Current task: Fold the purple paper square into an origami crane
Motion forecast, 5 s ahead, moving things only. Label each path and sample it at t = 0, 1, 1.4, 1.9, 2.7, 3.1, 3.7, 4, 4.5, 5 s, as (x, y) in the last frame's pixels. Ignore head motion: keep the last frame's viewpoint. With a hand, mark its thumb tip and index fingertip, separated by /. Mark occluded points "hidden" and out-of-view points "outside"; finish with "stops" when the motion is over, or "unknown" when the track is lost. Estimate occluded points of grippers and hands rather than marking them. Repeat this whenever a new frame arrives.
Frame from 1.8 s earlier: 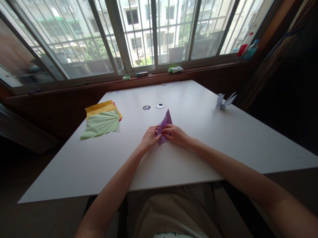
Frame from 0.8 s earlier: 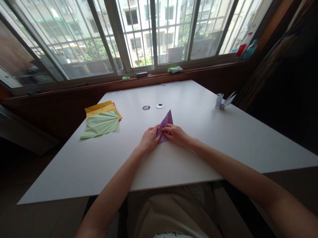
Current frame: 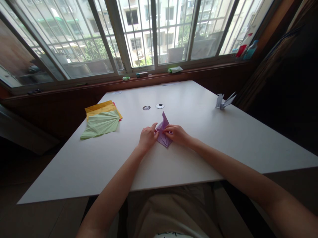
left hand: (158, 132)/(158, 124) (158, 135)/(157, 131) (163, 136)/(159, 134) (164, 138)/(162, 133) stops
right hand: (165, 132)/(163, 135) (165, 135)/(163, 134) (167, 136)/(167, 138) (163, 134)/(167, 136) (163, 132)/(170, 136) (163, 133)/(168, 137) stops

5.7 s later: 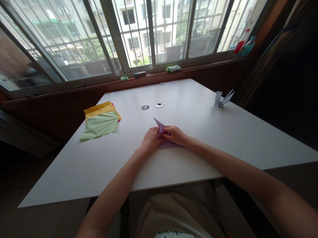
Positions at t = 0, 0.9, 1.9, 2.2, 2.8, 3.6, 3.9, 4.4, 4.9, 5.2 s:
left hand: (164, 137)/(162, 133) (163, 137)/(162, 132) (160, 135)/(162, 132) (161, 136)/(162, 135) (158, 134)/(158, 134) stops
right hand: (163, 134)/(166, 138) (163, 134)/(166, 137) (162, 133)/(166, 135) (164, 127)/(167, 131) (166, 126)/(170, 132) (166, 124)/(170, 131) (166, 125)/(169, 132) (165, 126)/(167, 132) (165, 127)/(166, 132) (164, 129)/(167, 134)

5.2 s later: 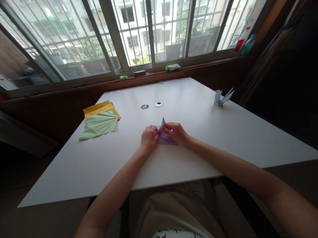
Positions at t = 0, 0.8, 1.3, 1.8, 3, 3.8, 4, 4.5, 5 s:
right hand: (164, 128)/(166, 133) (164, 131)/(167, 135) (164, 132)/(166, 136) (164, 132)/(165, 136) (162, 131)/(160, 130) (163, 129)/(160, 124) stops

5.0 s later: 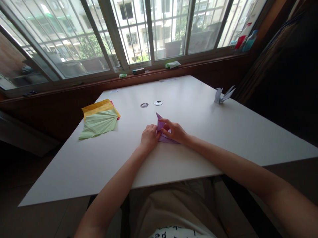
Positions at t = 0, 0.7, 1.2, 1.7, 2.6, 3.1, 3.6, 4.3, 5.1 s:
purple folded origami paper: (162, 130) (162, 130) (162, 129) (162, 128) (163, 130) (165, 134) (166, 137) (168, 140) (168, 140)
right hand: (163, 130)/(159, 122) (163, 130)/(159, 121) (162, 131)/(158, 123) (163, 131)/(158, 122) (163, 130)/(164, 133) (166, 126)/(163, 117) (165, 127)/(166, 129) (163, 128)/(160, 129) (165, 126)/(160, 127)

